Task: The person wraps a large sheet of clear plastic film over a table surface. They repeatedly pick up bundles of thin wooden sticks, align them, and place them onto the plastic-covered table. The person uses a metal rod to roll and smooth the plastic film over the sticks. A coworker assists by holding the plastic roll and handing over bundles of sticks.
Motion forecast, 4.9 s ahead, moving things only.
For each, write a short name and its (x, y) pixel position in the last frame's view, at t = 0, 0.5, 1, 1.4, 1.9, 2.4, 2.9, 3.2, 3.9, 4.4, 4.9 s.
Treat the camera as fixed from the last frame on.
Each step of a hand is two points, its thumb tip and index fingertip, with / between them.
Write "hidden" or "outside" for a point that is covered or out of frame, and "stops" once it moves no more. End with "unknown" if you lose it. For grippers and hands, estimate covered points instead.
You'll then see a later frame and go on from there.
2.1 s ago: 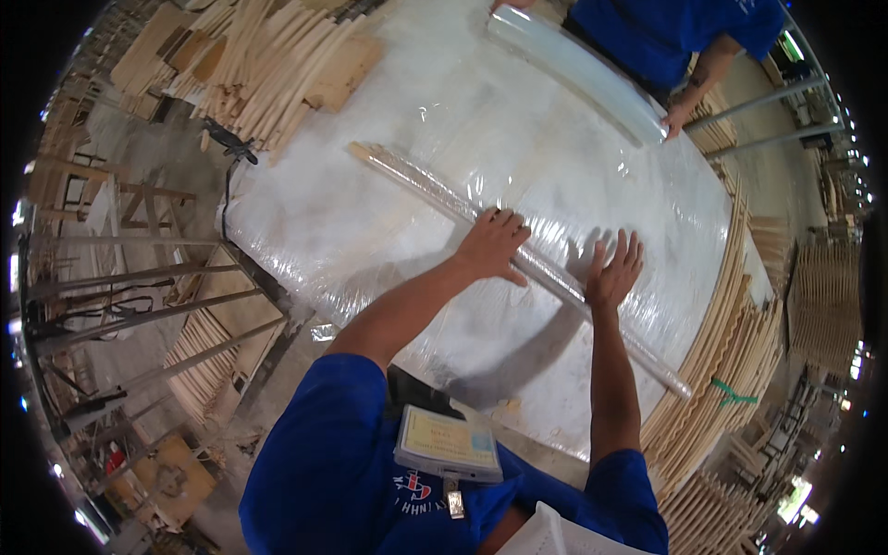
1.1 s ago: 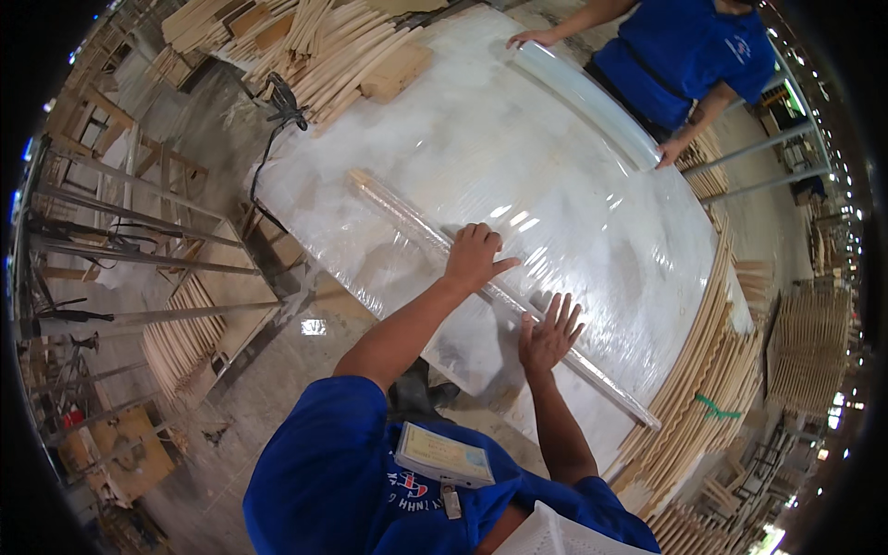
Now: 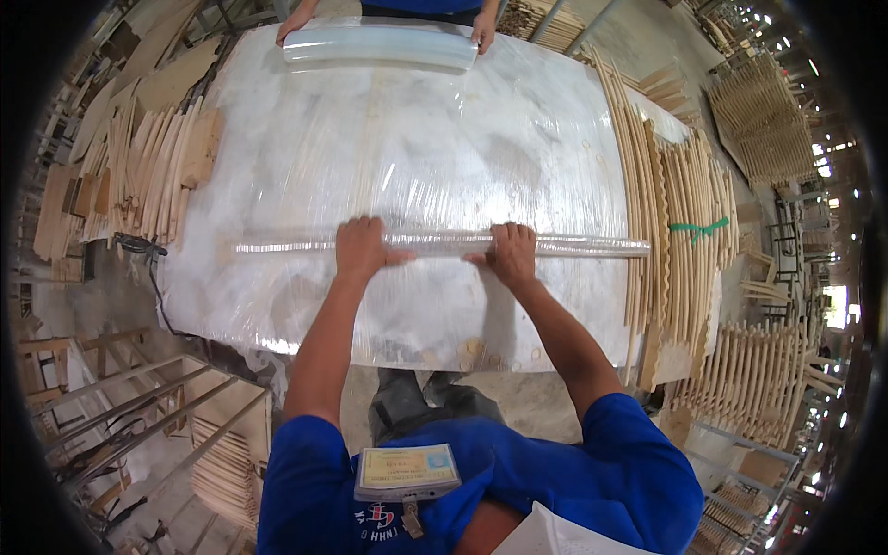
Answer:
plastic-wrapped stick bundle: (441, 246) (465, 257) (456, 212) (436, 190) (430, 280) (412, 240) (412, 214) (430, 212) (387, 229) (334, 222) (335, 220)
left hand: (409, 259)/(375, 234) (372, 228)/(354, 223) (409, 175)/(387, 154) (417, 183)/(398, 169) (427, 289)/(397, 257) (431, 210)/(402, 180) (427, 153)/(412, 143) (414, 234)/(399, 209) (278, 186)/(288, 192) (252, 206)/(277, 196) (265, 203)/(280, 204)
right hand: (465, 261)/(493, 233) (429, 262)/(459, 219) (447, 159)/(465, 143) (442, 206)/(470, 177) (455, 284)/(474, 264) (469, 233)/(479, 212) (446, 222)/(469, 200) (440, 229)/(466, 205) (463, 235)/(484, 233) (270, 195)/(271, 192) (279, 204)/(281, 201)

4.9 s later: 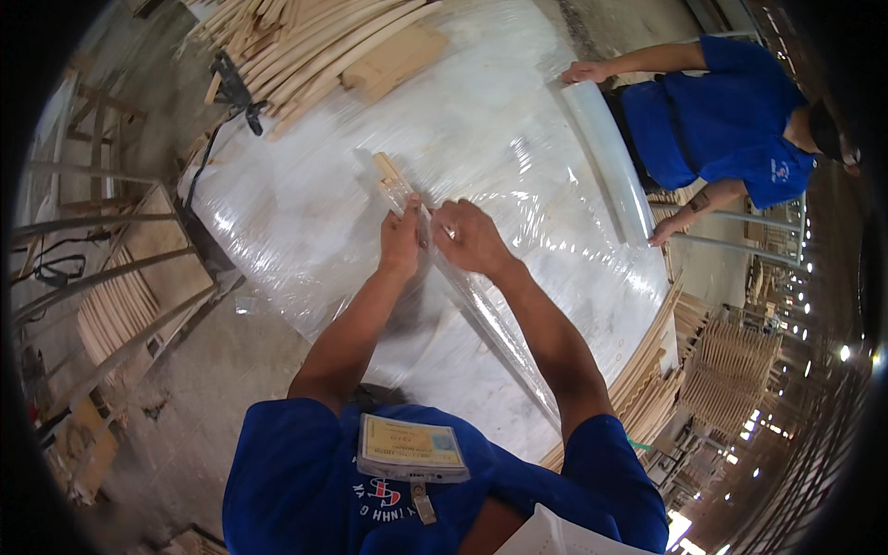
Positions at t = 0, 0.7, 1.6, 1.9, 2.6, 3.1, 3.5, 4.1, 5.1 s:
plastic-wrapped stick bundle: (475, 296) (467, 308) (402, 333) (379, 358) (381, 471) (523, 411) (631, 367) (668, 461) (501, 534)
left hand: (415, 194)/(425, 208) (406, 211)/(407, 217) (208, 317)/(223, 315) (179, 387)/(194, 392) (131, 474)/(128, 451) (564, 421)/(549, 409) (557, 542)/(553, 524) unknown
right hand: (441, 228)/(445, 228) (605, 258)/(599, 262) (662, 260)/(655, 261) (658, 238)/(649, 238) (373, 442)/(378, 412) (458, 449)/(477, 435) (460, 502)/(461, 489) (457, 504)/(468, 503) (514, 505)/(513, 492)

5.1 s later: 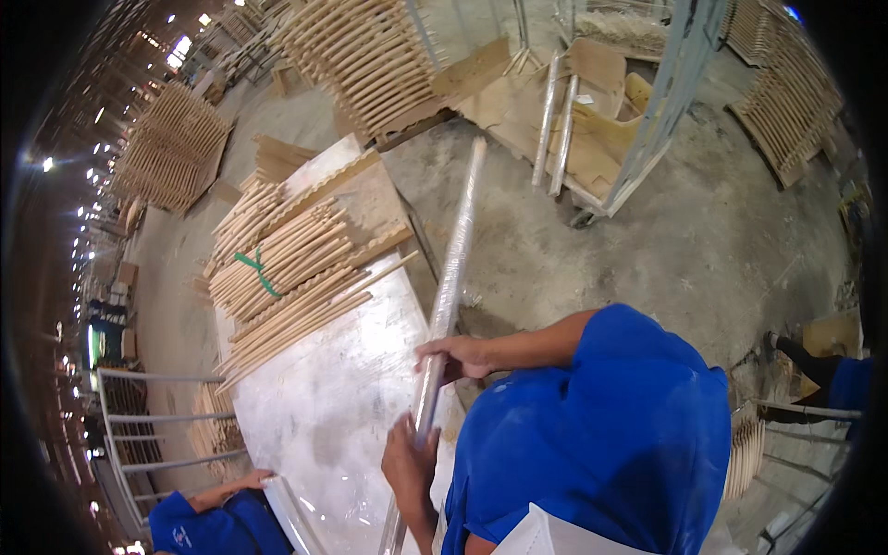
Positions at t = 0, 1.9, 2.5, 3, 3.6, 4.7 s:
plastic-wrapped stick bundle: (441, 333) (456, 130) stops
bunch of long wooden sticks: (305, 322) (305, 322) (302, 326) (292, 323) (285, 332) (324, 345)
bunch of short wooden sticks: hidden (312, 305) (312, 305) (297, 304) (294, 317) (341, 347)
left hand: (437, 432)/(405, 419) (493, 352)/(493, 363) (470, 414)/(475, 418) (410, 366)/(418, 372) (410, 374)/(419, 379) (333, 337)/(349, 343)
right hand: (415, 349)/(413, 363) (524, 199)/(524, 198) (408, 272)/(401, 264) (348, 308)/(330, 293) (338, 321)/(309, 300) (380, 358)/(370, 334)

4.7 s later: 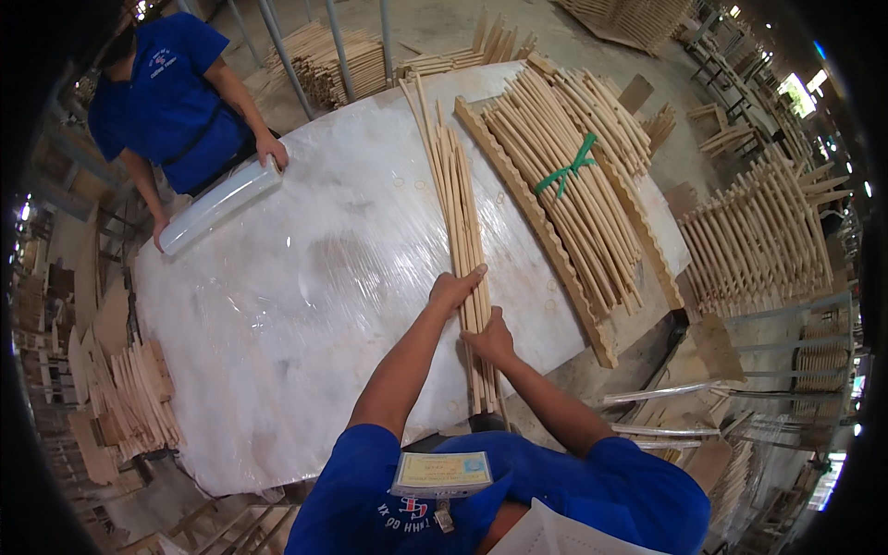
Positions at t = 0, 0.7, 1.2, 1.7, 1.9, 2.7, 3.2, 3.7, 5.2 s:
bunch of long wooden sticks: (461, 243) (440, 107) (403, 46) (446, 16) outside outside (284, 40) (256, 231) (230, 415)
bunch of short wooden sticks: (469, 284) (455, 204) (440, 152) (468, 191) (448, 181) (440, 219) (464, 155) (448, 168) (311, 312)
left hand: (480, 269)/(472, 285) (491, 186)/(479, 178) (465, 249)/(441, 205) (500, 257)/(477, 207) (480, 257)/(467, 213) unknown
right hand: (461, 334)/(486, 311) (500, 150)/(483, 121) (406, 177)/(421, 104) (425, 234)/(430, 125) (399, 221)/(408, 129) (366, 228)/(379, 110) (428, 133)/(424, 127) (424, 213)/(433, 208) (376, 353)/(378, 327)

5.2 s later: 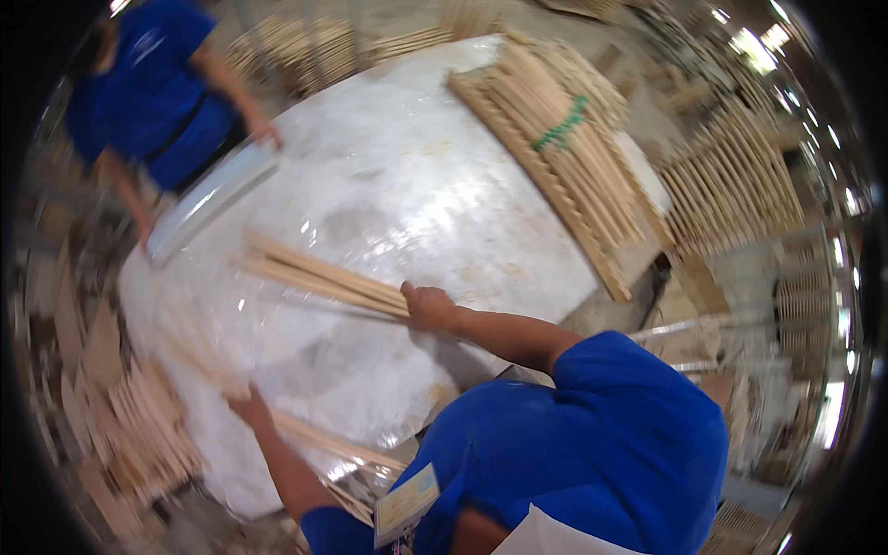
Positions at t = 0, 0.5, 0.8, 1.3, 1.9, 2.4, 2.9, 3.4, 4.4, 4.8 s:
bunch of long wooden sticks: (264, 409) (290, 417) (290, 417) (290, 417) (290, 417) (290, 417) (290, 417) (285, 409) (354, 472) (341, 524)
bunch of short wooden sticks: (340, 283) (397, 268) (489, 170) (506, 155) (449, 251) (430, 272) (464, 179) (474, 203) (508, 236) (508, 236)
left hand: (245, 364)/(210, 380) (446, 259)/(430, 238) (554, 236)/(547, 239) (517, 170)/(511, 174) (468, 223)/(466, 229) (446, 250)/(452, 257) (429, 287)/(402, 293) (341, 424)/(309, 448) (363, 453)/(377, 462) (435, 462)/(435, 469)
right hand: (410, 317)/(409, 290) (467, 292)/(467, 272) (511, 254)/(502, 228) (575, 279)/(571, 265) (586, 228)/(558, 237) (541, 288)/(544, 296) (519, 282)/(523, 265) (517, 287)/(529, 266) (511, 339)/(515, 321) (493, 470)/(473, 445)

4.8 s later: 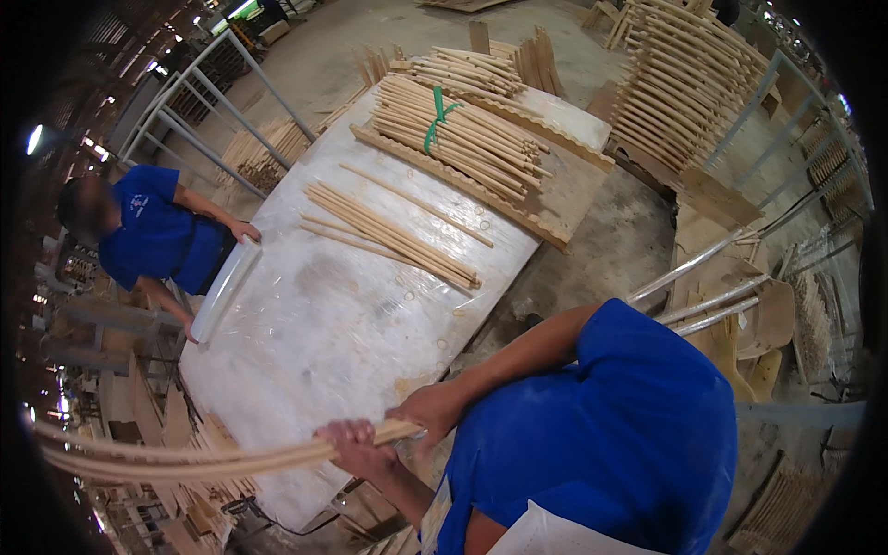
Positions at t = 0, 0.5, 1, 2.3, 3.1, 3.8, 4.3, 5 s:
bunch of long wooden sticks: (257, 461) (474, 47) (345, 243) stops
large bundle of thin wooden sticks: (182, 471) (182, 471) (182, 471) (185, 520) (181, 519) (143, 475) (134, 408) (124, 410)
left hand: (328, 422)/(335, 431) (487, 310)/(476, 310) (480, 388)/(475, 398) (236, 519)/(251, 521) (206, 483)/(217, 473) (236, 455)/(228, 438) (277, 388)/(265, 363) (223, 376)/(213, 337)
right hand: (409, 441)/(391, 419) (536, 146)/(539, 144) (537, 131)/(546, 116) (200, 482)/(217, 488) (214, 488)/(221, 484) (258, 475)/(240, 437) (201, 416)/(175, 355) (230, 395)/(208, 339)

